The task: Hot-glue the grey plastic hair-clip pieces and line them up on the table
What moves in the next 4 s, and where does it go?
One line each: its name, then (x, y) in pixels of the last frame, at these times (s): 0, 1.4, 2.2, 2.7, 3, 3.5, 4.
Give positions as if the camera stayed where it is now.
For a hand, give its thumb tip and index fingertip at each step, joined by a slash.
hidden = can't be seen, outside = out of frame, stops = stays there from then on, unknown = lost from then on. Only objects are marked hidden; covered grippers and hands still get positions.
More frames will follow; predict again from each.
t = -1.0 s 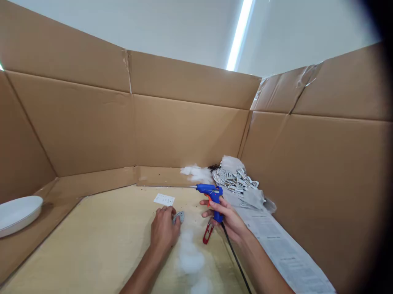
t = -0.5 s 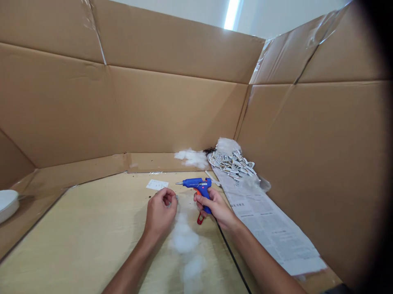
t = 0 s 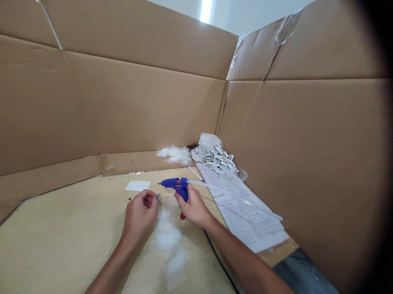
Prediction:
left hand: (156, 198)/(156, 200) (145, 186)/(146, 193) (143, 184)/(144, 188) (135, 183)/(140, 186) (150, 185)/(142, 180) (136, 183)/(138, 181) (145, 183)/(144, 190)

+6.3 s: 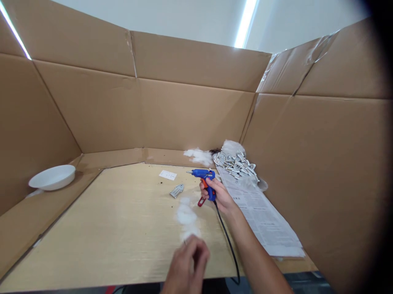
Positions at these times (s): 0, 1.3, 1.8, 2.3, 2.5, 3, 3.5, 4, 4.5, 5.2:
blue hot glue gun: (206, 176) (209, 175) (211, 176) (210, 177) (210, 177) (210, 178) (209, 178) (210, 180) (219, 170) (209, 177)
grey plastic hair-clip piece: (177, 190) (183, 181) (183, 179) (184, 179) (183, 179) (184, 180) (185, 180) (182, 177) (179, 176) (180, 182)
left hand: (201, 235)/(200, 244) (181, 178)/(183, 178) (182, 176)/(186, 177) (183, 176)/(187, 179) (182, 176)/(187, 179) (182, 177)/(187, 178) (185, 177)/(187, 175) (182, 175)/(185, 171) (184, 179)/(179, 176) (182, 178)/(182, 181)
right hand: (206, 180)/(204, 184) (204, 179)/(203, 186) (205, 178)/(206, 184) (204, 180)/(205, 183) (204, 180)/(206, 184) (204, 181)/(205, 184) (203, 182)/(205, 185) (207, 185)/(209, 178) (214, 172)/(211, 180) (204, 180)/(203, 188)

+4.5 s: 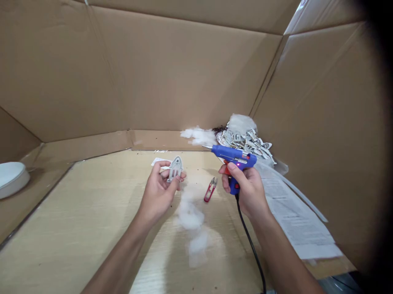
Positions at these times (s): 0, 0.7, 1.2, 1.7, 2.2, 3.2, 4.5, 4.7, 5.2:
blue hot glue gun: (235, 158) (219, 169) (218, 170) (218, 170) (218, 170) (218, 170) (211, 177) (212, 177) (222, 171)
grey plastic hair-clip piece: (176, 169) (177, 177) (181, 179) (183, 179) (183, 179) (184, 180) (183, 176) stops
left hand: (183, 173)/(175, 167) (180, 171)/(179, 174) (181, 172)/(186, 170) (179, 170)/(187, 165) (178, 171)/(187, 163) (180, 172)/(187, 162) (181, 170)/(182, 161) (180, 170)/(184, 162) (177, 169)/(184, 158)
right hand: (227, 162)/(222, 171) (213, 174)/(211, 183) (211, 176)/(208, 186) (210, 177)/(209, 186) (210, 176)/(208, 186) (209, 176)/(207, 187) (202, 185)/(204, 185) (202, 186)/(205, 189) (212, 177)/(209, 189)

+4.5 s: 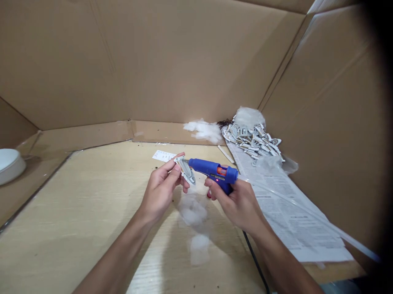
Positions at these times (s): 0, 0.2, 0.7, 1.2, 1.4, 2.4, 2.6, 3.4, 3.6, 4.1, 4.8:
blue hot glue gun: (216, 172) (218, 172) (230, 167) (230, 166) (229, 166) (226, 167) (226, 167) (229, 166) (234, 164) (229, 164) (230, 166)
grey plastic hair-clip piece: (186, 171) (186, 171) (184, 171) (185, 175) (184, 176) (186, 179) (187, 179) (185, 180) (184, 182) (188, 185) (188, 185)
left hand: (184, 164)/(185, 154) (184, 164)/(187, 155) (181, 163)/(187, 151) (179, 165)/(191, 152) (178, 166)/(191, 154) (179, 169)/(193, 158) (179, 170)/(193, 157) (178, 170)/(194, 157) (177, 171)/(196, 160) (181, 174)/(199, 162) (184, 173)/(199, 162)
right hand: (207, 181)/(208, 180) (207, 182)/(209, 185) (219, 173)/(215, 185) (223, 173)/(218, 187) (224, 172)/(219, 189) (218, 174)/(223, 189) (218, 174)/(223, 188) (219, 176)/(221, 191) (222, 173)/(224, 183) (219, 178)/(222, 184) (219, 184)/(220, 187)

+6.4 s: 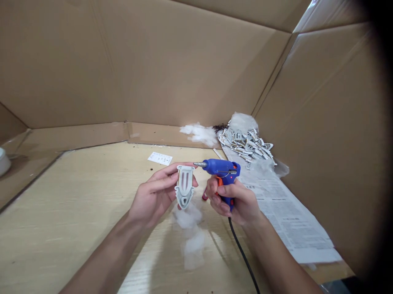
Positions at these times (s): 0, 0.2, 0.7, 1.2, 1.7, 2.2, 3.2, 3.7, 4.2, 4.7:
blue hot glue gun: (224, 171) (224, 171) (226, 167) (223, 168) (229, 164) (230, 164) (228, 164) (251, 157) (231, 167) (228, 175)
grey plastic hair-clip piece: (185, 186) (184, 186) (166, 172) (168, 171) (181, 185) (189, 189) (196, 190) (179, 180) stops
left hand: (180, 174)/(195, 167) (179, 175)/(194, 166) (162, 163)/(177, 156) (161, 161)/(175, 153) (180, 171)/(193, 167) (189, 176)/(201, 172) (194, 181)/(202, 170) (176, 169)/(190, 162) (172, 169)/(186, 159) (171, 173)/(186, 160)
right hand: (219, 191)/(215, 192) (219, 191)/(215, 193) (220, 187)/(217, 189) (215, 187)/(212, 188) (213, 179)/(214, 178) (211, 179)/(215, 177) (207, 178)/(214, 173) (231, 160)/(236, 163) (225, 174)/(220, 186) (221, 184)/(218, 196)

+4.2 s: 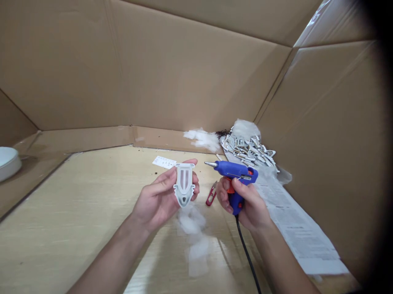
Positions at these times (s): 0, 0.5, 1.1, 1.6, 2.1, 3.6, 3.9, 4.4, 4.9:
blue hot glue gun: (237, 173) (234, 181) stops
grey plastic hair-clip piece: (184, 184) (186, 186) (190, 188) stops
left hand: (180, 174)/(193, 164) (180, 177)/(194, 165) (183, 177)/(197, 166) (185, 178)/(198, 167) stops
right hand: (232, 180)/(226, 192) (228, 190)/(224, 202) (224, 190)/(220, 200) (221, 189)/(220, 202) (217, 187)/(219, 202) (212, 187)/(216, 193) (213, 187)/(218, 195) (215, 193)/(222, 198) (216, 195)/(225, 204)

